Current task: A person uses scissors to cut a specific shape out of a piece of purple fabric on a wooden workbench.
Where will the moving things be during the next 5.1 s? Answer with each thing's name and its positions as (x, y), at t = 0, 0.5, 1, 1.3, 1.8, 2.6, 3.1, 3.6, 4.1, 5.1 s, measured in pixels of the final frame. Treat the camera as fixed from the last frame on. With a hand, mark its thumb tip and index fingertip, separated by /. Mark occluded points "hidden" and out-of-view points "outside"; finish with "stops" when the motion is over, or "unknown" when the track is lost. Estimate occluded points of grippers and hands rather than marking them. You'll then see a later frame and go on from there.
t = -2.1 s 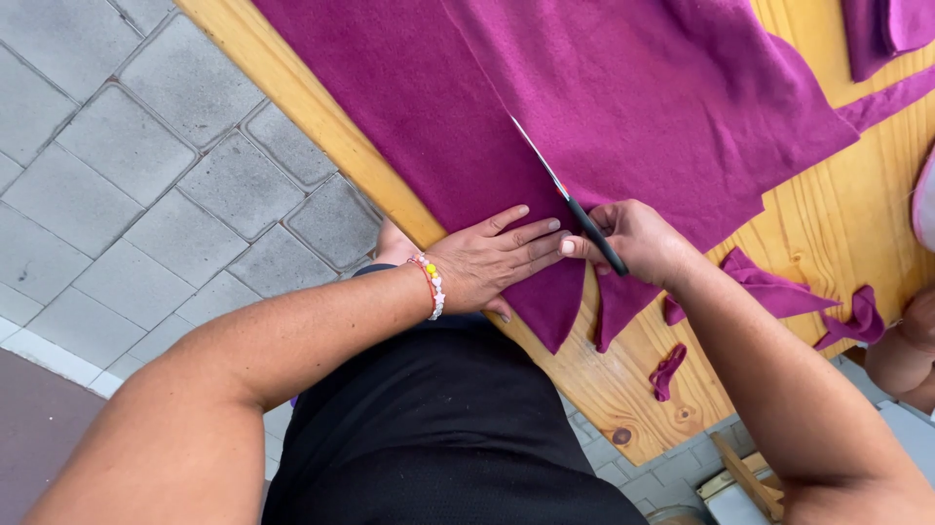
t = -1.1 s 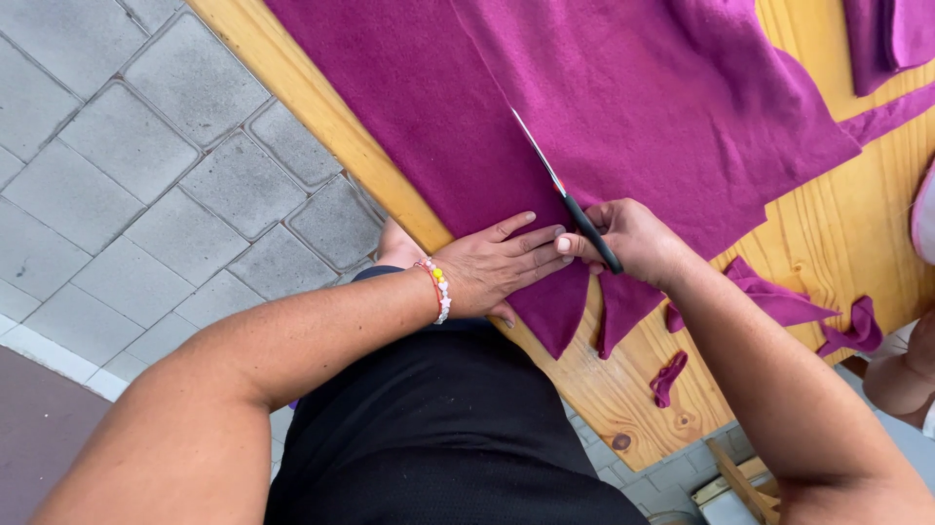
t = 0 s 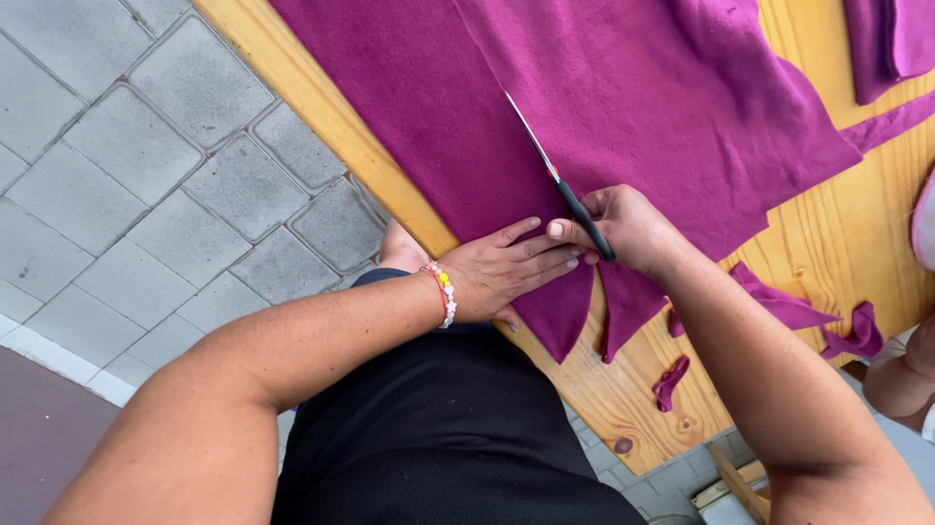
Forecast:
black-handled scissors: (560, 181) (553, 173) (547, 162) (544, 158) (540, 150) (561, 165) (650, 320) (650, 351) (643, 359) (591, 326)
left hand: (513, 335)/(573, 262) (516, 333)/(576, 261) (517, 332)/(578, 260) (516, 333)/(576, 260) (515, 333)/(576, 261) (512, 336)/(577, 262) (497, 212)/(504, 86) (494, 206)/(493, 79) (490, 197)/(488, 77) (431, 189)/(471, 62)
right hand: (545, 234)/(572, 242) (541, 224)/(568, 233) (531, 215)/(560, 224) (528, 212)/(558, 223) (528, 207)/(560, 215) (544, 222)/(570, 235) (620, 355)/(635, 370) (612, 376)/(624, 382) (611, 380)/(641, 406) (546, 339)/(565, 350)

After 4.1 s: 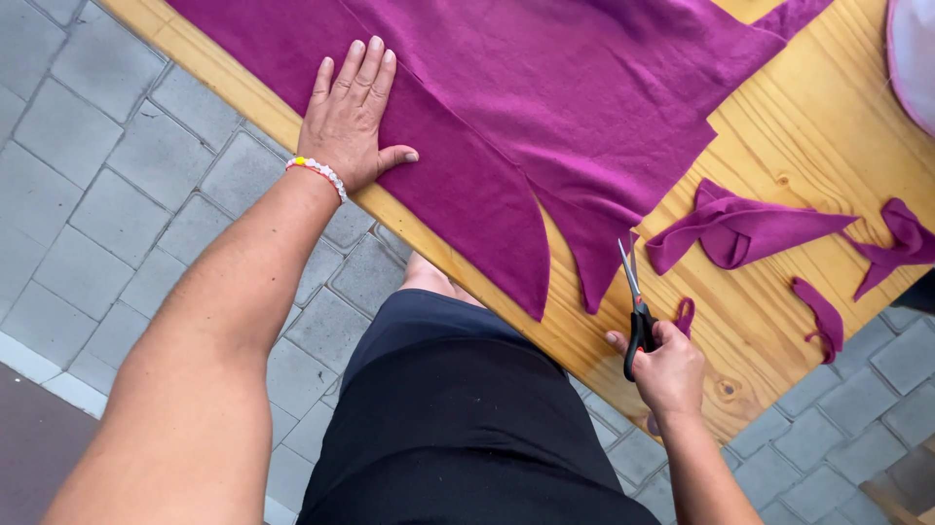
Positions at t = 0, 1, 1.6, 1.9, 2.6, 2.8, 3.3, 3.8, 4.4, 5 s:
black-handled scissors: (637, 303) (551, 261) (478, 153) (491, 151) (457, 122) (446, 110) (435, 98) (432, 99) (433, 106) (422, 92)
left hand: (422, 155)/(391, 54) (371, 161)/(376, 47) (355, 160)/(373, 51) (356, 161)/(381, 71) (358, 150)/(379, 73) stops
right hand: (609, 332)/(649, 356) (508, 282)/(533, 292) (460, 207)/(500, 212) (489, 200)/(529, 201) (453, 167)/(491, 169) (439, 153)/(480, 156) (426, 138)/(467, 143) (423, 140)/(463, 143) (427, 149)/(464, 153) (415, 133)/(452, 139)

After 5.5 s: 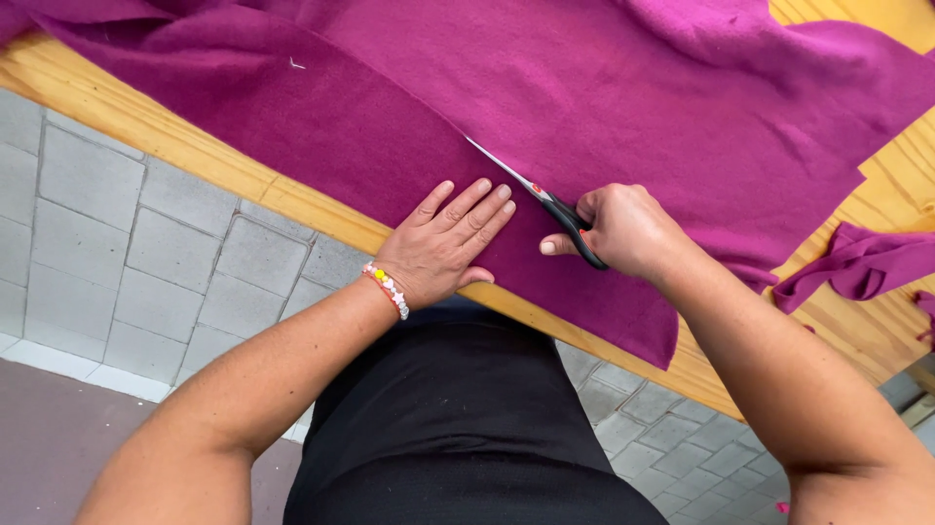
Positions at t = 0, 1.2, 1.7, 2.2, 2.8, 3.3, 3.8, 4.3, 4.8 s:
black-handled scissors: (544, 197) (672, 287) (723, 332) (739, 361) (752, 391) (756, 409) (578, 262) (553, 228) (561, 211)
left hand: (501, 284)/(514, 206) (482, 254)/(502, 157) (493, 280)/(525, 181) (527, 321)/(578, 233) (577, 359)/(650, 284) (557, 336)/(632, 260) (421, 256)/(474, 148) (394, 238)/(449, 152) (397, 237)/(446, 156)
right hand: (545, 248)/(585, 246) (638, 320)/(663, 323) (683, 317)/(724, 350) (696, 336)/(741, 366) (710, 362)/(742, 388) (722, 376)/(736, 392) (527, 297)/(548, 284) (545, 283)/(585, 280) (561, 268)/(601, 257)

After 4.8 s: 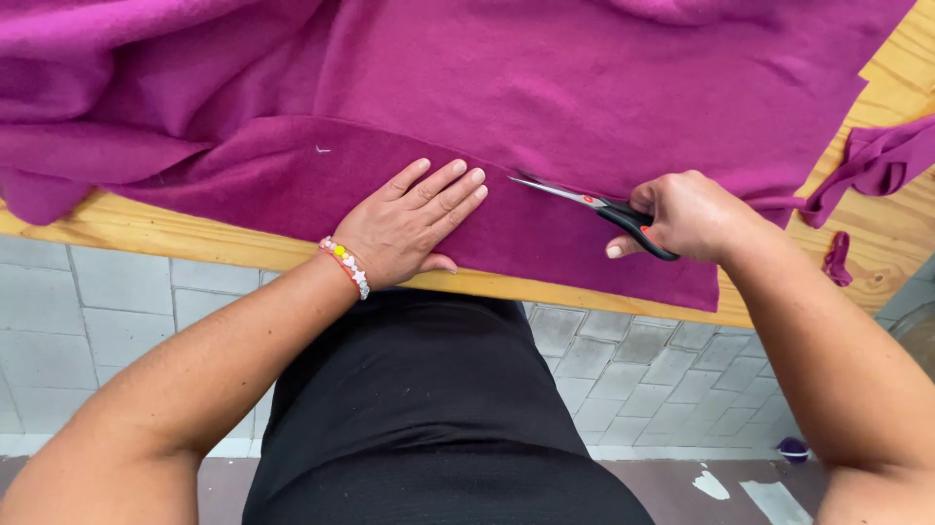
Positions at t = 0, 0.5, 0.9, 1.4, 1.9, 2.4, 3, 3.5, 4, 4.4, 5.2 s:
black-handled scissors: (596, 204) (570, 195) (569, 195) (558, 192) (551, 188) (546, 187) (657, 269) (772, 267) (599, 306) (477, 345) (452, 292)
left hand: (458, 273)/(485, 191) (462, 273)/(485, 191) (462, 272)/(485, 190) (462, 273)/(487, 196) (463, 272)/(486, 196) (462, 271)/(487, 196) (475, 270)/(505, 175) (468, 267)/(505, 168) (462, 272)/(490, 173) (454, 272)/(483, 176) (433, 304)/(443, 270)
right hand: (612, 257)/(645, 236) (585, 242)/(617, 225) (584, 240)/(617, 224) (571, 236)/(607, 221) (564, 233)/(600, 218) (557, 232)/(593, 217) (633, 311)/(660, 304) (731, 252)/(773, 286) (567, 344)/(578, 325) (452, 385)/(462, 387) (422, 323)/(429, 325)

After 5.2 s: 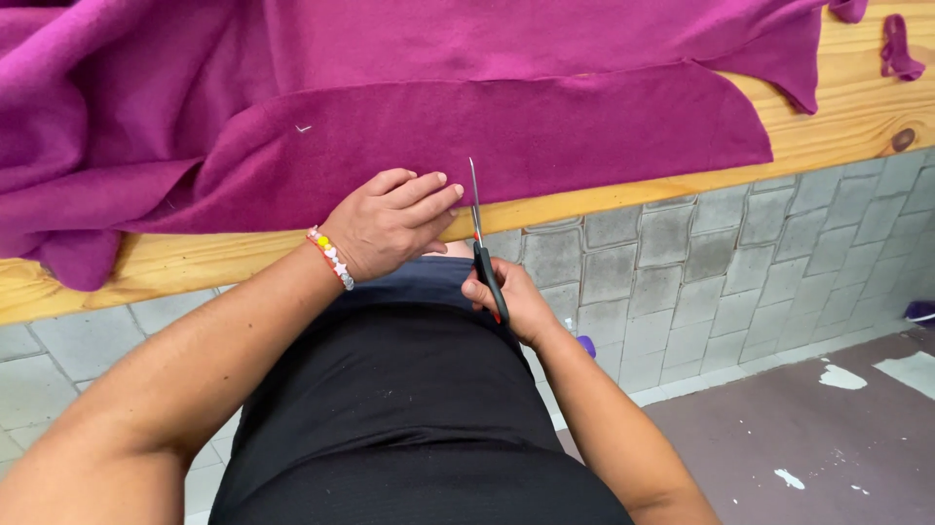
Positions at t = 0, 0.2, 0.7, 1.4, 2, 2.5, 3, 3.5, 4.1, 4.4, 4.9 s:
black-handled scissors: (479, 242) (480, 241) (494, 250) (488, 238) (484, 237) (482, 239) (483, 240) (481, 239) (483, 229) (482, 222) (484, 220)
left hand: (457, 249)/(456, 214) (460, 242)/(461, 209) (467, 242)/(471, 207) (464, 234)/(474, 206) (461, 230)/(474, 205) (454, 223)/(473, 206) stops
right hand: (460, 282)/(469, 284) (461, 280)/(470, 283) (476, 289)/(485, 293) (469, 278)/(478, 282) (463, 278)/(472, 281) (461, 276)/(472, 279) (461, 275)/(474, 280) (462, 275)/(475, 281) (464, 270)/(477, 281) (463, 259)/(476, 272) (466, 258)/(478, 273)

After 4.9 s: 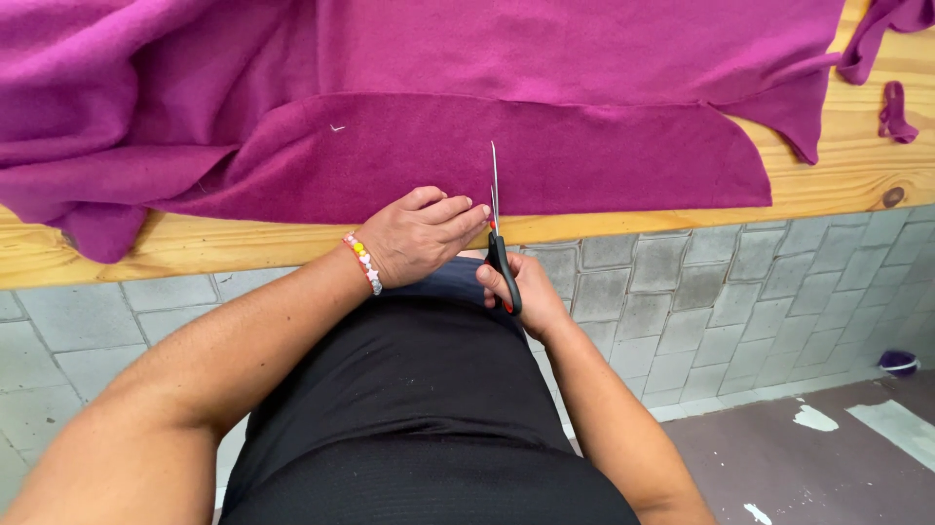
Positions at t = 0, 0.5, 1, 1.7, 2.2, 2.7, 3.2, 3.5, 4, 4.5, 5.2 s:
black-handled scissors: (495, 230) (495, 223) (496, 213) (496, 204) (496, 195) (495, 185) (498, 176) (495, 168) (496, 158) (497, 149) (555, 240)
right hand: (475, 265)/(484, 281) (475, 257)/(488, 280) (475, 249)/(488, 275) (475, 237)/(484, 263) (473, 227)/(483, 256) (473, 219)/(484, 247) (475, 209)/(485, 239) (473, 197)/(483, 228) (473, 187)/(483, 222) (474, 179)/(482, 215) (532, 281)/(539, 287)

